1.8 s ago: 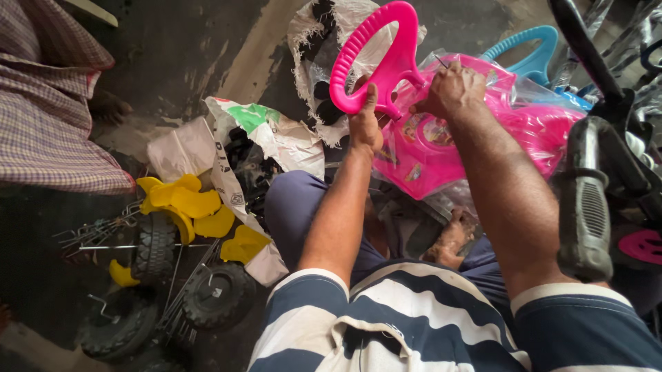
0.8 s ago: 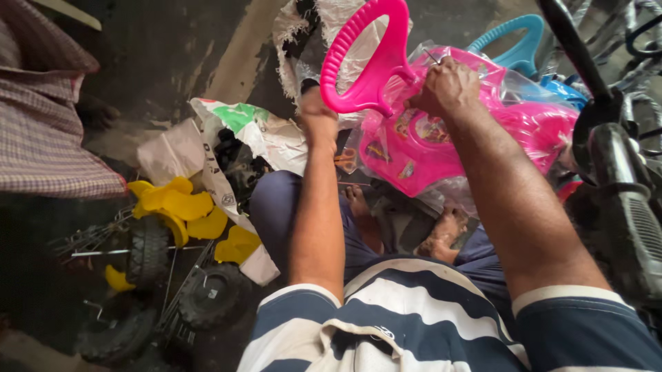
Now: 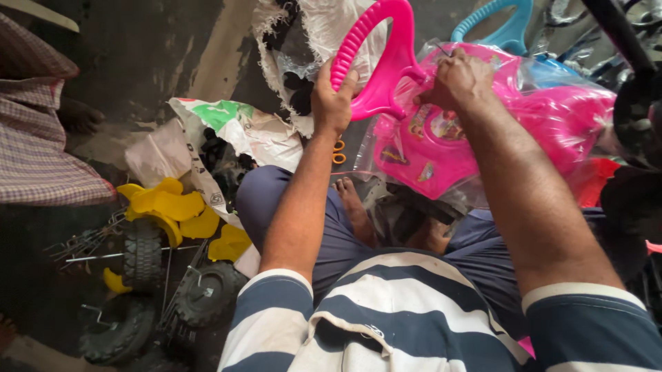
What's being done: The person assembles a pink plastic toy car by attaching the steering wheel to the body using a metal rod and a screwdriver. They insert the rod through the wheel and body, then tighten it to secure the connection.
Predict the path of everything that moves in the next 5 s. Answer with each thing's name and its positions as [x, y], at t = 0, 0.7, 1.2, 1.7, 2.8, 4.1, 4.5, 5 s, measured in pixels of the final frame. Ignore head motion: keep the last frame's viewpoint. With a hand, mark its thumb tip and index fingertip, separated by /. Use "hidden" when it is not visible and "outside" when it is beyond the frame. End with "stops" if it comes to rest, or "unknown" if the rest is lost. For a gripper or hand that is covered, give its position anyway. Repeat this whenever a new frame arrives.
pink ribbed plastic steering wheel: [376, 58] [381, 62] [382, 65] [380, 67] [383, 62] [393, 66] [397, 68] [405, 55]
pink toy vehicle body in plastic wrap: [491, 120] [500, 126] [503, 129] [501, 128] [501, 124] [507, 126] [499, 127] [468, 118]
thin hooked metal rods: [443, 50] [425, 84] [410, 113] [408, 112] [407, 115] [424, 115] [442, 127] [436, 123]
left hand: [353, 72]/[340, 57] [355, 84]/[371, 76] [355, 87]/[373, 81] [354, 87]/[375, 80] [358, 88]/[375, 80] [369, 95]/[369, 87] [375, 94]/[373, 88] [383, 88]/[386, 70]
right hand: [414, 106]/[448, 76] [457, 110]/[445, 108] [438, 121]/[431, 122] [433, 122]/[430, 122] [432, 131]/[434, 134] [449, 124]/[442, 124] [457, 123]/[452, 120] [458, 129]/[449, 122]

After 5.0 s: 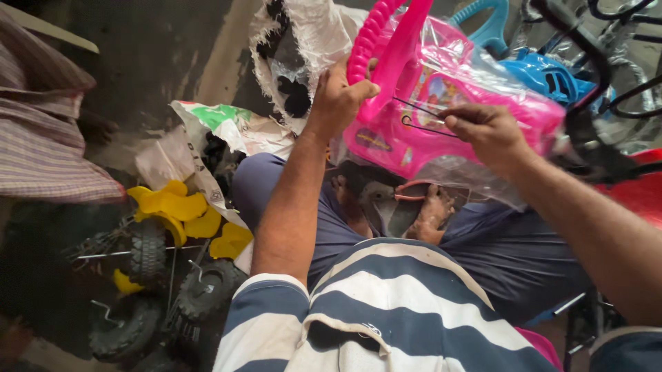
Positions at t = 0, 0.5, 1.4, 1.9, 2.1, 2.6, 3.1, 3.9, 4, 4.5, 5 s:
pink ribbed plastic steering wheel: [389, 52] [382, 31] [355, 38] [355, 94] [355, 94] [355, 94] [355, 94] [355, 94] [373, 45] [357, 42] [365, 54]
pink toy vehicle body in plastic wrap: [455, 109] [425, 91] [410, 92] [413, 107] [410, 107] [424, 128] [416, 116] [417, 95] [415, 93] [405, 95] [409, 104]
thin hooked metal rods: [426, 117] [410, 102] [413, 175] [445, 196] [441, 206] [385, 198] [388, 191] [396, 173] stops
red-handled screwdriver: hidden hidden hidden hidden hidden [466, 221] [461, 195] [443, 114] [437, 107] [407, 108] [407, 106]
left hand: [370, 85]/[372, 68] [371, 99]/[344, 77] [372, 87]/[348, 83] [337, 137]/[324, 123] [338, 135]/[330, 125] [350, 121]/[347, 114] [346, 117]/[342, 115] [374, 108]/[351, 84] [383, 104]/[353, 76] [367, 90]/[357, 83] [370, 95]/[371, 95]
right hand: [448, 121]/[439, 115] [430, 115]/[420, 113] [449, 195]/[441, 181] [460, 214]/[461, 203] [467, 219]/[467, 212] [403, 207]/[405, 203] [453, 197]/[470, 192] [459, 142]/[450, 119] [450, 133]/[445, 111] [411, 120]/[407, 105] [422, 107]/[410, 108]

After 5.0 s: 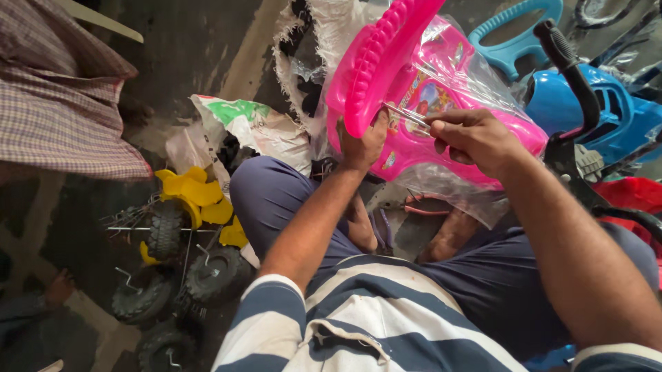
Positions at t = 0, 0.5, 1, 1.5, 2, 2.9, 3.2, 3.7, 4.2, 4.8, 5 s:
pink ribbed plastic steering wheel: [387, 62] [388, 66] [390, 63] [373, 69] [411, 91] stops
pink toy vehicle body in plastic wrap: [437, 109] [440, 111] [440, 102] [427, 109] [451, 99] stops
red-handled screwdriver: [422, 123] [419, 123] [426, 123] [419, 187] [414, 230] stops
small metal screw: hidden hidden hidden hidden hidden hidden hidden hidden hidden [288, 172] [272, 166]
left hand: [386, 107]/[386, 107] [387, 107]/[390, 112] [386, 106]/[390, 113] [371, 123]/[341, 93] [246, 194]/[242, 192] [286, 166]/[284, 166] [286, 168]/[285, 166] [292, 165]/[292, 161] [296, 161]/[298, 158] [289, 171]/[288, 171] [272, 173]/[277, 169]
right hand: [437, 126]/[426, 124] [426, 145]/[426, 128] [432, 135]/[434, 123] [433, 174]/[433, 170] [445, 217]/[440, 208] [461, 215]/[458, 200] [459, 215]/[457, 199] [461, 218]/[459, 201] [461, 218]/[459, 202] [451, 216]/[447, 199] [411, 211]/[403, 193]

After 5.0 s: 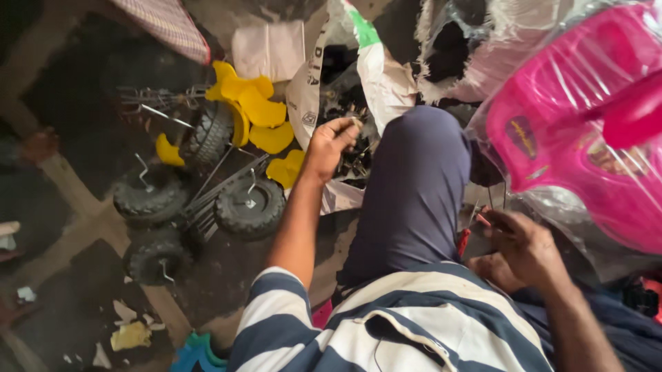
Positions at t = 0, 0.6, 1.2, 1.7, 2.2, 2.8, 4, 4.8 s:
pink ribbed plastic steering wheel: [633, 114] [633, 114] [633, 114] [633, 114] [651, 91] [632, 92] [607, 95] [596, 98]
pink toy vehicle body in plastic wrap: [584, 134] [584, 134] [584, 134] [584, 134] [561, 159] stops
small metal screw: [357, 122] [484, 207] [521, 221] [513, 206] [544, 132] [554, 131] hidden hidden
left hand: [355, 129]/[359, 127] [492, 198]/[492, 194] [514, 207]/[512, 210] [498, 200]/[496, 205] [544, 141]/[545, 122] [545, 135]/[539, 129] [528, 138]/[525, 133] [527, 137]/[525, 128]
right hand: [492, 233]/[491, 212] [530, 222]/[534, 212] [532, 241]/[545, 232] [525, 230]/[531, 216] [549, 141]/[549, 136] [556, 135]/[559, 132] [549, 139]/[568, 128] [546, 134]/[540, 132]

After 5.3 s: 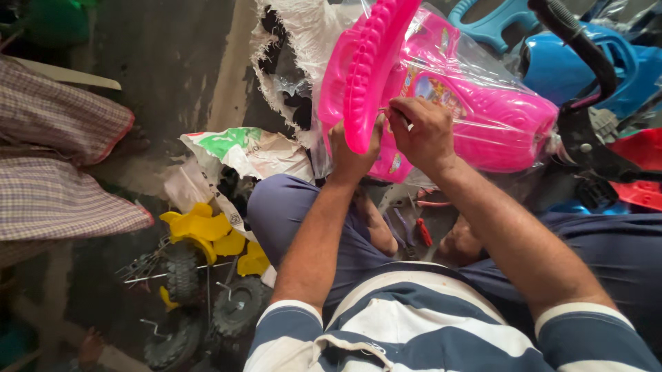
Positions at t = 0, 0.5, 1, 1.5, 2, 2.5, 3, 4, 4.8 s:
pink ribbed plastic steering wheel: [374, 72] [372, 68] [372, 65] [373, 72] [366, 120] [369, 103] [393, 78] [375, 77] [381, 78]
pink toy vehicle body in plastic wrap: [445, 99] [447, 93] [444, 88] [450, 101] [451, 142] [473, 140] [482, 122] [470, 105] [469, 112]
red-handled screwdriver: [422, 226] [422, 226] [422, 226] [422, 226] [422, 226] [418, 215] [421, 218] [423, 131] [425, 128]
left hand: [382, 118]/[376, 115] [378, 117]/[375, 113] [379, 115]/[375, 117] [383, 116]/[376, 110] [392, 115]/[382, 115] [398, 113]/[390, 107] [399, 114]/[387, 104] [381, 117]/[380, 103] [386, 116]/[382, 106]
right hand: [391, 110]/[391, 102] [385, 121]/[382, 102] [380, 117]/[387, 111] [386, 104]/[386, 109] [414, 193]/[400, 183] [423, 228]/[422, 223] [435, 242]/[436, 236] [435, 136]/[420, 126] [445, 146]/[430, 127]

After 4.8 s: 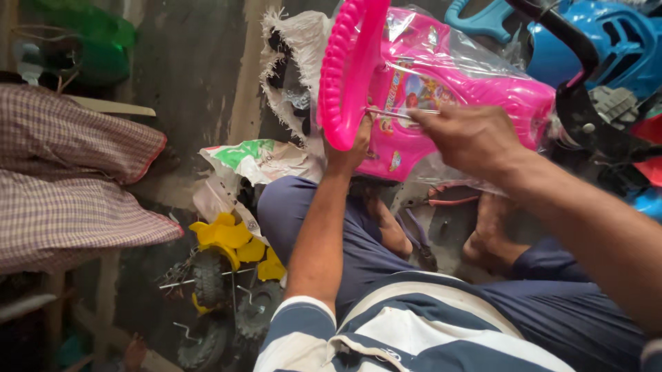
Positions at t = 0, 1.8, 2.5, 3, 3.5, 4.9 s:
pink ribbed plastic steering wheel: [352, 70] [344, 125] [376, 61] [381, 61] [382, 63] [370, 97]
pink toy vehicle body in plastic wrap: [445, 95] [437, 140] [441, 98] [443, 99] [444, 101] [466, 110]
red-handled screwdriver: [409, 117] [441, 228] stops
left hand: [370, 109]/[367, 99] [365, 115]/[355, 117] [371, 111]/[370, 104] [374, 111]/[374, 113] [374, 112]/[378, 104] [403, 112]/[392, 114]
right hand: [429, 132]/[414, 115] [465, 219]/[460, 215] [418, 149]/[411, 144] [390, 110]/[393, 102] [400, 106]/[398, 100] [458, 207]/[460, 198]

